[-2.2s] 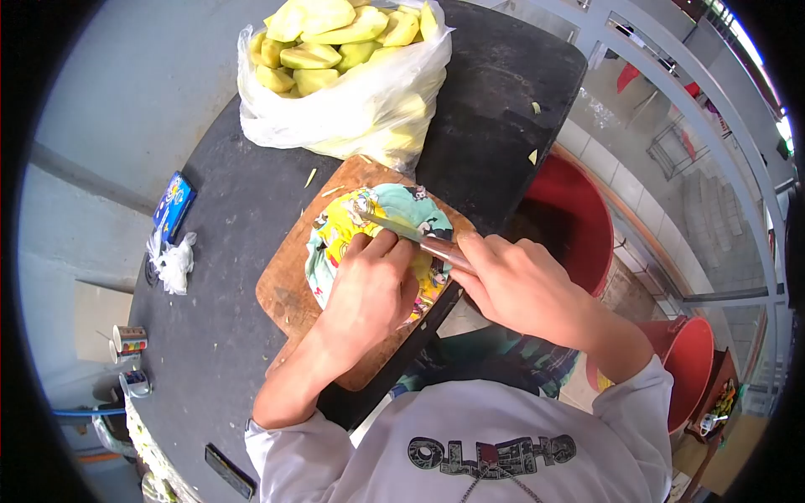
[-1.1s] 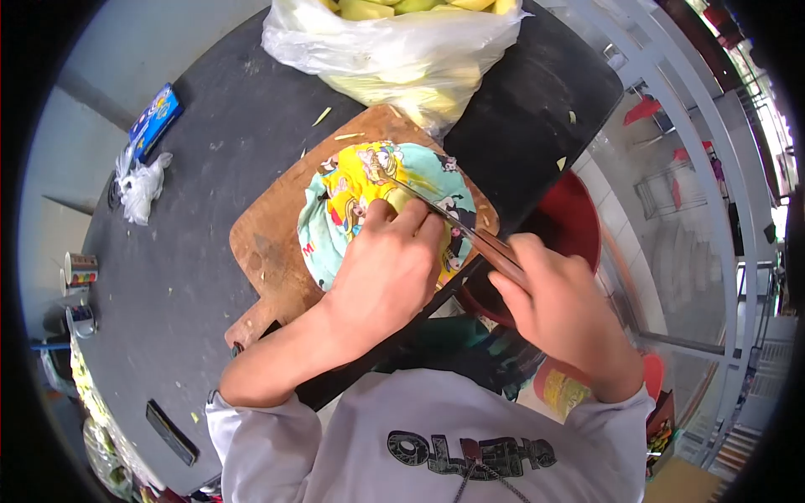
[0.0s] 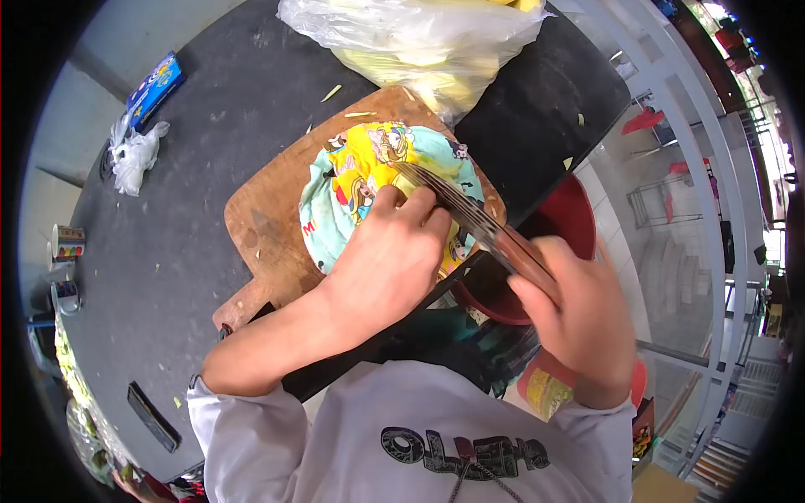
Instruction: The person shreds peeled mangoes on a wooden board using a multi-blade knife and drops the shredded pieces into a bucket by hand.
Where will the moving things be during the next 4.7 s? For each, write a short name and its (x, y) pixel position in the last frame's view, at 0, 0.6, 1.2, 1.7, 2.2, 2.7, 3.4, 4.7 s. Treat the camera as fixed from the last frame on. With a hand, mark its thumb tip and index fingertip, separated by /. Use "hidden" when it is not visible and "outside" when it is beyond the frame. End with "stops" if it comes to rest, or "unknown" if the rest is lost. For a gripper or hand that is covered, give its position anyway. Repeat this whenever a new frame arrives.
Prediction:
multi-blade knife with wooden handle: (485, 231) (482, 233) (473, 231) (457, 212) (452, 215) (466, 229) (446, 222) (438, 223)
left hand: (431, 244)/(437, 229) (431, 245)/(431, 234) (430, 245)/(427, 235) (427, 241)/(427, 229) (420, 240)/(420, 232) (423, 238)/(416, 231) (417, 241)/(408, 237) (412, 244)/(411, 232)
right hand: (514, 279)/(534, 263) (499, 276)/(516, 260) (484, 270)/(502, 255) (479, 259)/(495, 241) (479, 268)/(499, 256) (488, 283)/(509, 271) (473, 270)/(495, 257) (464, 275)/(489, 264)

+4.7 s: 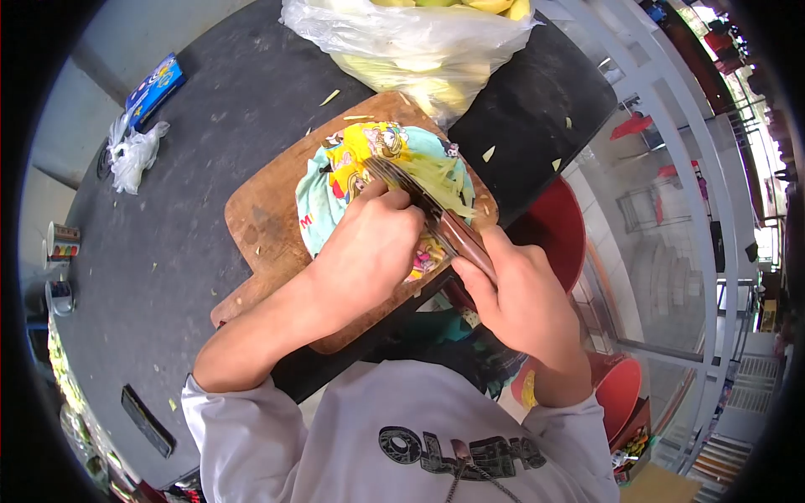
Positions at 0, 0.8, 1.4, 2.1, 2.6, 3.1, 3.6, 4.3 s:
multi-blade knife with wooden handle: (434, 216) (442, 223) (442, 230) (430, 221) (436, 223) (439, 226) (456, 226) (416, 226)
left hand: (409, 238)/(408, 227) (396, 237)/(401, 233) (400, 236)/(404, 231) (397, 232)/(397, 227) (394, 232)/(396, 224) (387, 229)/(392, 223) (381, 220)/(384, 209) (375, 228)/(378, 219)
right hand: (460, 265)/(483, 255) (465, 268)/(488, 260) (466, 282)/(490, 274) (458, 259)/(475, 258) (464, 262)/(477, 258) (460, 261)/(472, 265) (487, 266)/(499, 269) (438, 280)/(447, 254)

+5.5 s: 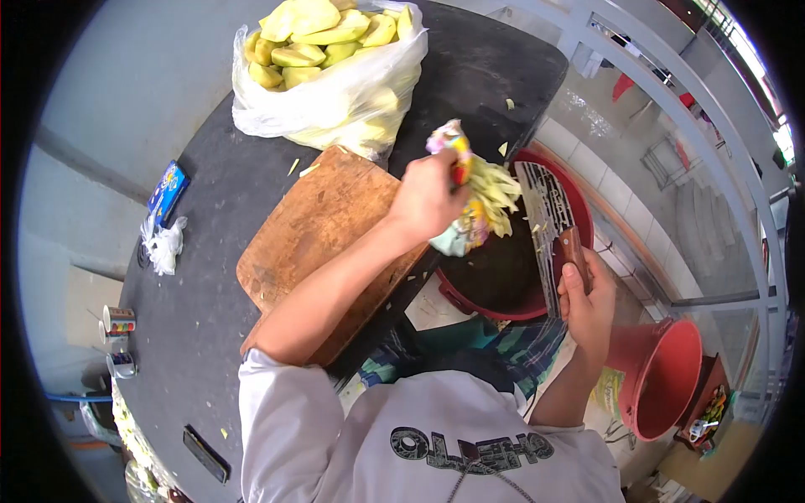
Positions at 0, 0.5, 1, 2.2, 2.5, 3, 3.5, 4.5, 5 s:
multi-blade knife with wooden handle: (551, 234) (552, 234) (543, 246) (538, 261) (535, 263) (523, 265) (521, 268) (422, 199) (385, 212)
yellow and teal cartoon-print cloth: (458, 189) (472, 80) (505, 145) (355, 209) stops
large peeled mango piece: hidden hidden hidden hidden hidden hidden (391, 8) (336, 178) (331, 187)
left hand: (461, 187)/(455, 165) (460, 45)/(441, 27) (545, 165)/(533, 140) (323, 36)/(350, 4) (338, 44)/(370, 14) (333, 12)/outside (396, 21)/outside (338, 203)/(319, 158) (339, 212)/(325, 161)
right hand: (565, 263)/(564, 249) (552, 254)/(559, 243) (545, 265)/(547, 261) (536, 284)/(543, 280) (536, 285)/(541, 281) (523, 282)/(528, 277) (516, 283)/(525, 275) (455, 286)/(469, 235) (414, 289)/(429, 231)

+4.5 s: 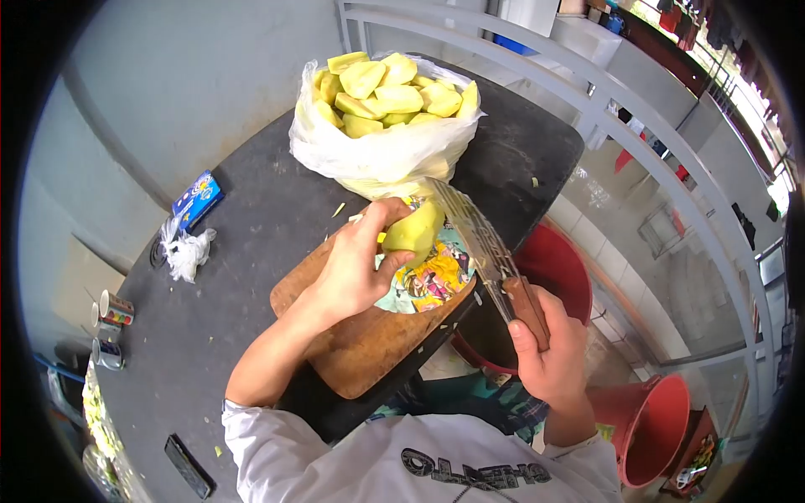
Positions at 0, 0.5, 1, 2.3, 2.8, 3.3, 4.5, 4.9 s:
multi-blade knife with wooden handle: (491, 258) (466, 264) (458, 263) (432, 264) (440, 265) (472, 279) (468, 281) (458, 277)
large peeled mango piece: (414, 230) (410, 237) (405, 239) (410, 242) (403, 236) (422, 216) (407, 258) (421, 270)
peeled mango wedge: hidden hidden hidden hidden (424, 222) (468, 210) stops
left hand: (409, 252)/(404, 211) (410, 259)/(412, 215) (401, 258)/(402, 216) (421, 217)/(419, 205) (417, 197)/(414, 188) (466, 173)/(451, 168) (391, 248)/(408, 255) (411, 279)/(406, 246)
right hand: (509, 325)/(522, 288) (483, 324)/(499, 282) (477, 323)/(493, 284) (457, 310)/(477, 287) (464, 306)/(483, 300) (493, 282)/(499, 298) (484, 307)/(490, 301) (472, 313)/(483, 303)

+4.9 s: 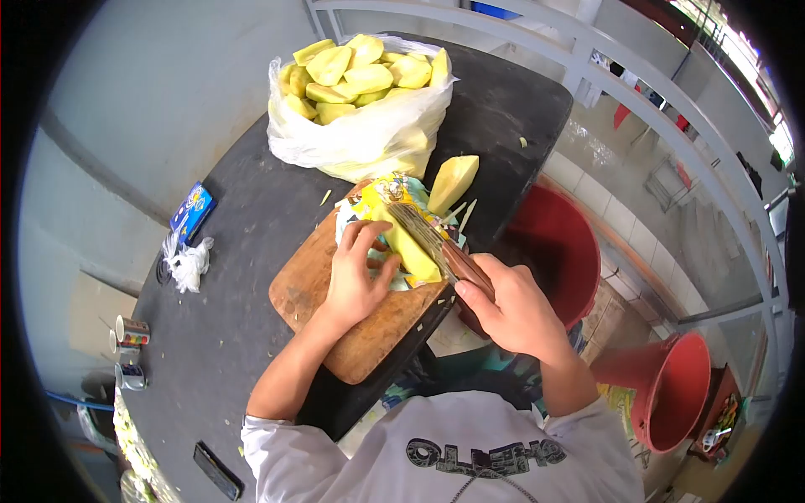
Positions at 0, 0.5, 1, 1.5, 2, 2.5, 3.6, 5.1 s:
multi-blade knife with wooden handle: (440, 250) (442, 248) (437, 258) (427, 252) (423, 226) (442, 233) (423, 260) (417, 233)
left hand: (398, 258)/(388, 225) (415, 262)/(406, 233) (400, 279)/(406, 247) (399, 281)/(405, 250) (414, 272)/(405, 237) (413, 271)/(403, 238) (401, 279)/(402, 247) (416, 270)/(404, 237)
right hand: (459, 286)/(471, 275) (461, 297)/(481, 284) (468, 317)/(479, 280) (455, 304)/(470, 274) (439, 273)/(459, 255) (465, 286)/(475, 256) (450, 321)/(466, 276) (436, 274)/(450, 253)

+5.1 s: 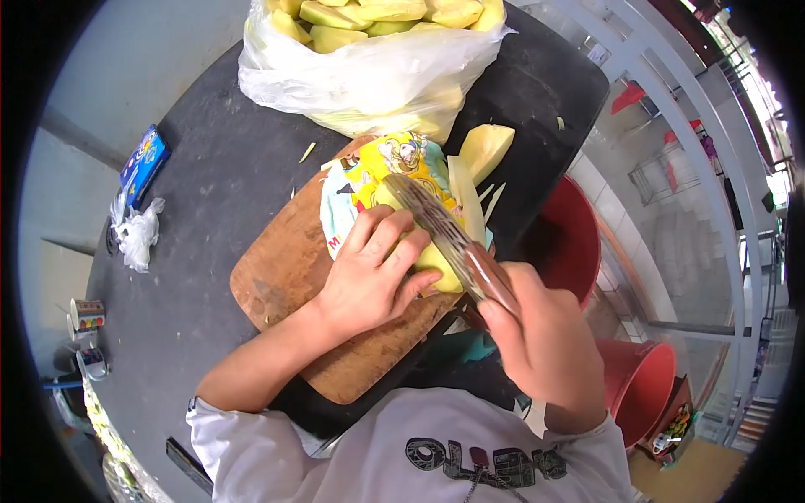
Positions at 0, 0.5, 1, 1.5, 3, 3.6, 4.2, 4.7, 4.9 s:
multi-blade knife with wooden handle: (455, 244) (433, 235) (459, 260) (427, 233) (448, 245) (420, 237) (557, 197) (555, 119) (537, 108)
large peeled mango piece: (428, 245) (429, 241) (437, 251) (435, 241) (432, 250) (433, 235) (444, 239) (477, 240) (470, 237)
left hand: (433, 277)/(426, 236) (431, 276)/(423, 233) (432, 278)/(424, 236) (431, 277)/(420, 235) (428, 278)/(420, 241) (422, 276)/(414, 242) (419, 268)/(417, 232) (488, 278)/(499, 223) (479, 276)/(482, 229)
right hand: (480, 311)/(498, 280) (463, 296)/(481, 274) (493, 322)/(510, 307) (449, 292)/(470, 277) (480, 297)/(495, 288) (446, 280)/(469, 274) (576, 259)/(574, 247) (547, 140)/(562, 131) (524, 132)/(539, 121)

